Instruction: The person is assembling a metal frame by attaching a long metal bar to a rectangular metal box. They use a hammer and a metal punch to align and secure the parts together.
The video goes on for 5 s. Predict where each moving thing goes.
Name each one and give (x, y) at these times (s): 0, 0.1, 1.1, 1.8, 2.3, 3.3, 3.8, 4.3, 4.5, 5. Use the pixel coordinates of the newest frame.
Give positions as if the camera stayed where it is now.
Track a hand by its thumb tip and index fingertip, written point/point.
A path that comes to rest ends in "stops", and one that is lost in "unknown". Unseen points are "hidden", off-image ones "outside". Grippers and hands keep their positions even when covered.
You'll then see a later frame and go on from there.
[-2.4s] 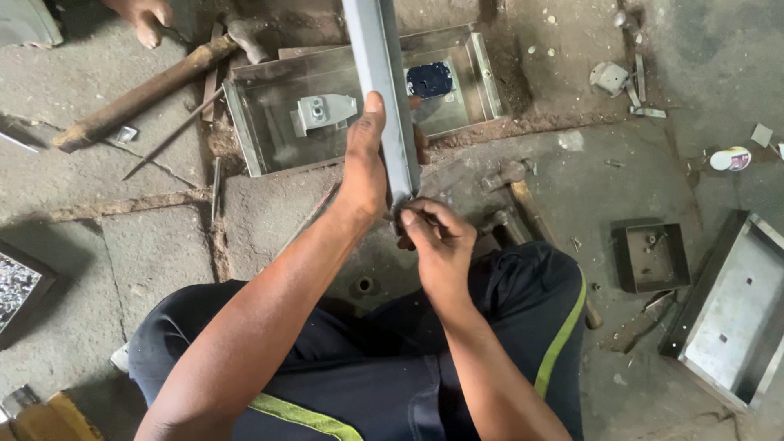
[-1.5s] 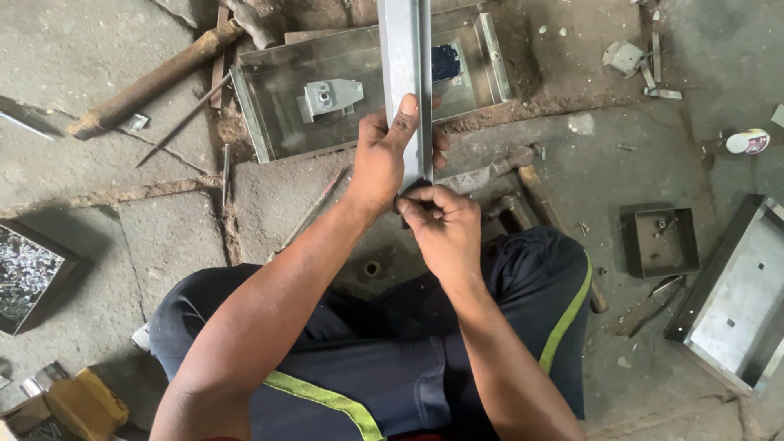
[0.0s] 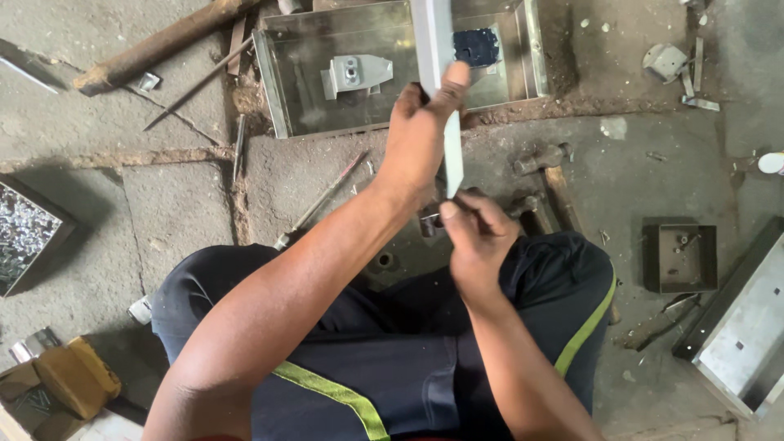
long metal bar with end bracket: (437, 67) (438, 71) (443, 77) (384, 26) (323, 7) outside (319, 30) (290, 96) (294, 93) (286, 92)
rectangular metal box with mounted fittings: (398, 67) (398, 67) (398, 67) (398, 67) (504, 56) (556, 66) stops
round metal bushing: (385, 260) (385, 260) (385, 260) (385, 260) (385, 260) (385, 260) (385, 260) (385, 260) (383, 235) (378, 174)
left hand: (459, 76)/(454, 91) (481, 89)/(453, 93) (471, 91)/(438, 96) (410, 50)/(381, 70) (355, 16)/(314, 40) (365, 19)/(328, 16) (346, 22)/(319, 22) (297, 43)/(310, 45) (313, 38)/(323, 41) (288, 18)/(298, 22)
right hand: (448, 205)/(454, 194) (461, 206)/(461, 198) (459, 208)/(454, 208) (410, 112)/(408, 110) (500, 110)/(533, 113) (391, 145)/(402, 143) (378, 135)/(379, 106) (380, 217)/(406, 205) (365, 290)/(351, 264) (365, 179)/(378, 168)

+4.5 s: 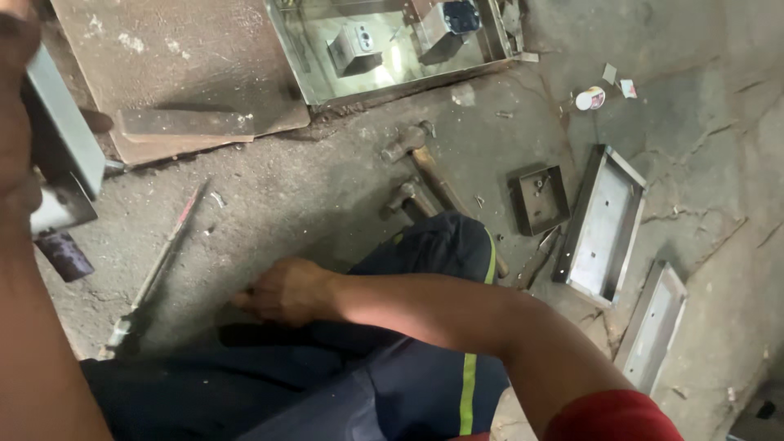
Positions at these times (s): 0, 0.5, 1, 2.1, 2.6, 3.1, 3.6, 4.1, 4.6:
long metal bar with end bracket: (64, 123) (48, 133) (84, 137) (30, 88) (30, 93) (30, 98) (30, 103) (34, 99) (34, 93)
small rectangular steel block: (186, 124) (186, 124) (186, 124) (186, 124) (186, 124) (186, 124) (186, 124) (176, 129) (164, 136)
round metal bushing: (258, 274) (232, 193) (250, 224) stops
small metal nut: hidden hidden hidden (167, 136) (135, 117) (135, 117) (135, 117) (99, 130) (19, 138)
left hand: (64, 39)/(84, 37) (0, 20)/(24, 20) (81, 44)/(42, 25) (28, 22)/(7, 46) unknown
right hand: (261, 321)/(234, 299) (218, 202)/(229, 183) (486, 210)/(515, 215) (132, 145)/(149, 127) (523, 178)/(527, 170) (543, 185)/(548, 179) (194, 125)/(196, 108) (137, 136)/(115, 107) (173, 155)/(177, 137)

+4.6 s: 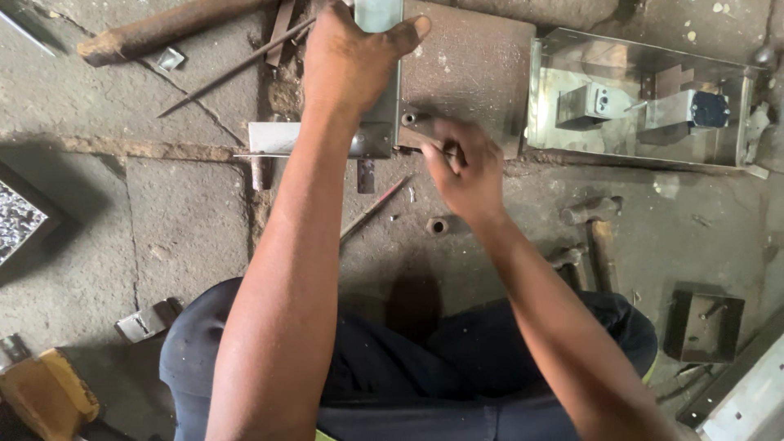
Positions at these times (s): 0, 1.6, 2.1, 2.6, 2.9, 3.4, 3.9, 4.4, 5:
long metal bar with end bracket: (385, 80) (514, 49) (487, 70) (495, 59) (498, 53) (496, 51) (514, 43) (521, 49) (496, 73)
wooden-handled ball-peen hammer: (604, 260) (604, 260) (604, 260) (604, 260) (604, 260) (604, 260) (604, 260) (599, 249) (709, 240)
steel punch: (24, 32) (24, 32) (135, 24) (247, 17) (314, 12) (422, 90) (425, 92) stops
right hand: (425, 151)/(435, 139) (443, 199)/(465, 173) (444, 178)/(469, 153) (426, 172)/(456, 148) (421, 168)/(450, 144) (413, 168)/(444, 143) (426, 180)/(468, 141) (585, 263)/(600, 244) (599, 263)/(670, 183)

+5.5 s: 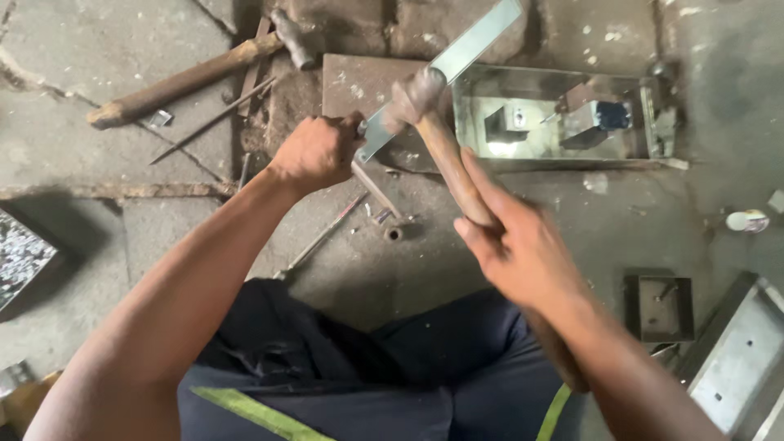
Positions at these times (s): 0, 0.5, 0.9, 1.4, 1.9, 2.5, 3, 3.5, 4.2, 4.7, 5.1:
long metal bar with end bracket: (451, 64) (436, 77) (465, 98) (516, 101) (484, 136) (428, 88) (438, 108) (372, 111) (336, 124) (417, 129) (389, 132)
wooden-handled ball-peen hammer: (463, 190) (477, 318) (468, 331) stops
steel punch: (361, 129) (357, 132) (368, 176) (400, 204) (340, 130) (362, 126) (409, 198) (392, 154) (363, 213) (322, 274) (322, 274)
left hand: (362, 142)/(358, 124) (352, 149)/(348, 125) (367, 200)/(358, 186) (388, 231)/(392, 203) (338, 136)/(333, 127) (398, 148)/(364, 135) (411, 207)/(403, 181) (379, 175)/(371, 177) (373, 249)/(358, 244) (283, 166)/(262, 165) (268, 158)/(268, 134)
right hand: (463, 225)/(474, 150) (453, 262)/(477, 220) (386, 246)/(408, 225) (424, 259)/(441, 241) (416, 254)/(438, 240) (418, 241)/(416, 234) (455, 220)/(450, 234) (433, 244)/(443, 222) (438, 256)/(435, 239) (456, 246)/(451, 220) (445, 246)/(439, 224)

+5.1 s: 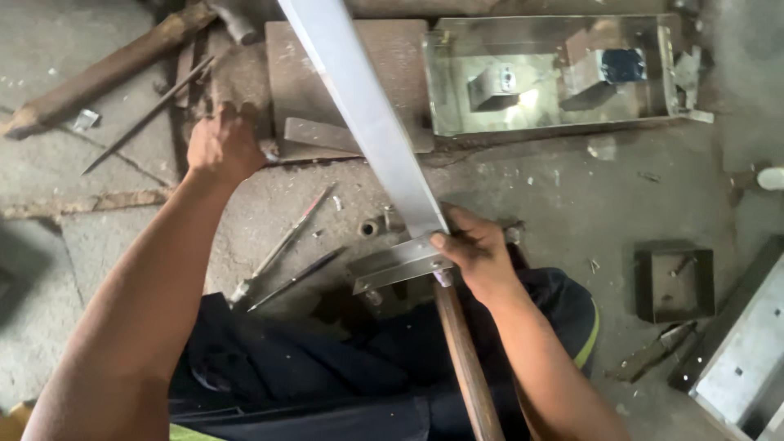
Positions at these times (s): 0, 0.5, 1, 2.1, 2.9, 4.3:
long metal bar with end bracket: (368, 116) (388, 198) (366, 180) (211, 123) (212, 124) (213, 155)
wooden-handled ball-peen hammer: (453, 325) (453, 325) (453, 325) (477, 338) (447, 190) (533, 250)
left hand: (251, 145)/(249, 120) (502, 211)/(510, 191) (676, 293)/(694, 263) (289, 161)/(319, 116) (292, 169)/(325, 125) (313, 138)/(304, 95)
right hand: (433, 241)/(427, 215) (407, 227)/(400, 202) (398, 235)/(394, 209) (448, 283)/(466, 233) (448, 210)/(448, 154) (509, 262)/(503, 223)

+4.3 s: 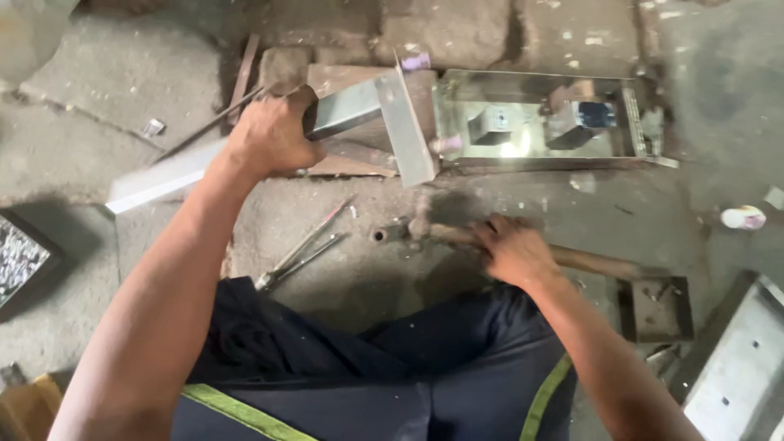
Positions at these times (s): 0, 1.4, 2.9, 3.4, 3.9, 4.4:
long metal bar with end bracket: (233, 153) (535, 154) (446, 104) (437, 110) (427, 107) (418, 114)
rectangular metal box with mounted fittings: (539, 119) (517, 119) (418, 149) (415, 150) (412, 150) (401, 149)
wooden-handled ball-peen hammer: (502, 245) (487, 240) stops
left hand: (316, 142)/(310, 109) (432, 132)/(398, 146) (286, 123)/(287, 129) (284, 124)/(290, 131) (305, 132)/(286, 132) (313, 141)/(270, 127)
right hand: (484, 260)/(477, 225) (496, 208)/(509, 185) (485, 122)/(495, 93) (483, 132)/(503, 104) (452, 133)/(448, 92) (541, 125)/(555, 107)

